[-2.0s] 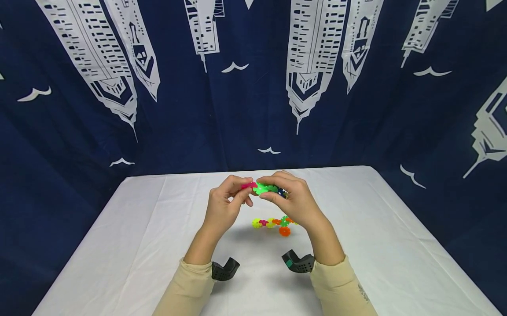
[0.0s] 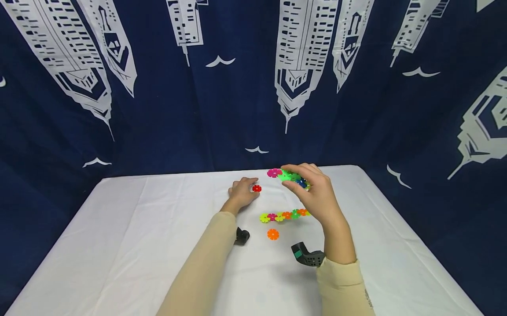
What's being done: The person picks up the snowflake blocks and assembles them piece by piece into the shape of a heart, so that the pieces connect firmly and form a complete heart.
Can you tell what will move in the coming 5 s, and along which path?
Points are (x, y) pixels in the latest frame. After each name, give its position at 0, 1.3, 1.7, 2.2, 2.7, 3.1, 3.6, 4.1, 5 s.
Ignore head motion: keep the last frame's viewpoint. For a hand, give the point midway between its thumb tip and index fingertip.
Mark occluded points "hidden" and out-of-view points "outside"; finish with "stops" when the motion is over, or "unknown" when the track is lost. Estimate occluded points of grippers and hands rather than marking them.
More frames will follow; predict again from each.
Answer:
multicolored snowflake block chain: (297, 179) (293, 183) (289, 186) (281, 193) (280, 195) (278, 194) (279, 194) (283, 191) (298, 186)
pink snowflake block: (274, 173) (271, 175) (265, 179) (257, 188) (255, 190) (254, 190) (255, 188) (259, 187) (274, 179)
red snowflake block: (257, 188) (250, 177) (246, 179) (242, 185) (241, 187) (242, 187) (244, 188) (248, 186) (264, 177)
left hand: (264, 187) (258, 178) (255, 177) (253, 183) (251, 185) (252, 186) (255, 188) (256, 186) (278, 228)
right hand: (288, 176) (282, 179) (277, 184) (268, 193) (265, 196) (263, 192) (263, 192) (267, 189) (283, 180)

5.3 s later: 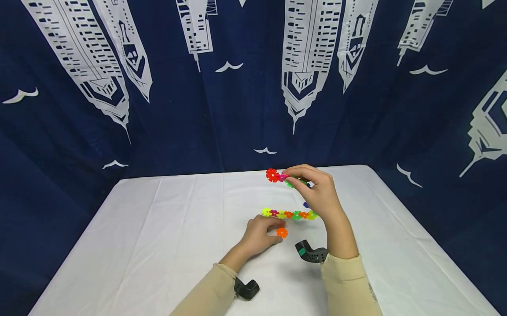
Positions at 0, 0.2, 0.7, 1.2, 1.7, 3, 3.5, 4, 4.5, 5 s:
multicolored snowflake block chain: (305, 183) (304, 183) (306, 183) (304, 183) (298, 209) (281, 193) (282, 192) (284, 194) (289, 199) (291, 180)
pink snowflake block: (283, 177) (282, 178) (284, 178) (281, 179) (277, 182) (267, 193) (269, 191) (270, 191) (263, 188) (249, 177)
red snowflake block: (273, 175) (273, 175) (273, 175) (271, 175) (268, 178) (257, 191) (259, 191) (260, 191) (253, 188) (238, 178)
orange snowflake block: (282, 233) (281, 234) (270, 234) (251, 203) (244, 190) (245, 188) (249, 189) (251, 189) (243, 184) (225, 176)
left hand: (290, 230) (290, 233) (280, 238) (260, 202) (255, 190) (257, 189) (259, 189) (261, 189) (253, 184) (237, 175)
right hand: (291, 177) (291, 178) (292, 178) (290, 179) (284, 184) (264, 194) (266, 193) (266, 193) (283, 203) (298, 189)

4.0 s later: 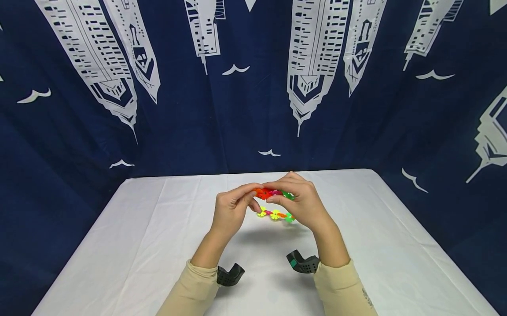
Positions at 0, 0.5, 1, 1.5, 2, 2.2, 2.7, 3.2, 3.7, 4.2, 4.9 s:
multicolored snowflake block chain: (288, 196) (294, 202) (296, 183) (283, 180) (261, 198) (257, 204) (260, 207) (253, 198) (251, 198) (251, 197) (254, 195)
pink snowflake block: (275, 193) (268, 190) (254, 179) (235, 190) (225, 222) (225, 231) (226, 232) (225, 225) (218, 223) (227, 228) (240, 222)
red snowflake block: (265, 193) (258, 189) (243, 180) (227, 193) (219, 228) (221, 238) (220, 239) (221, 232) (214, 229) (225, 234) (239, 231)
orange snowflake block: (257, 190) (250, 186) (234, 177) (219, 197) (214, 234) (217, 245) (216, 246) (218, 239) (211, 236) (225, 242) (240, 237)
left hand: (266, 191) (258, 185) (242, 176) (228, 194) (220, 231) (221, 241) (230, 227) (232, 222) (222, 225) (233, 234) (246, 239)
right hand: (271, 195) (287, 205) (303, 192) (290, 182) (273, 197) (275, 197) (299, 220) (289, 209) (295, 218) (288, 226) (283, 229)

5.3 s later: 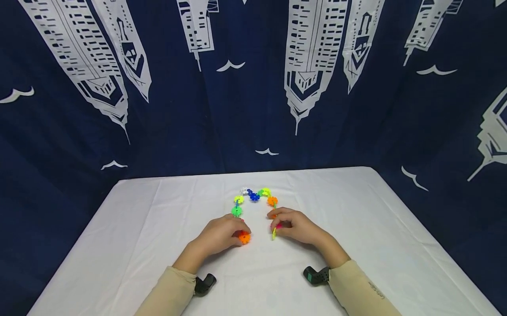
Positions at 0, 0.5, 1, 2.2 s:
orange snowflake block: (245, 238) (247, 236) (252, 240) (255, 241)
left hand: (252, 240) (255, 237) (260, 242) (262, 243)
right hand: (278, 231) (277, 230) (272, 232) (265, 234)

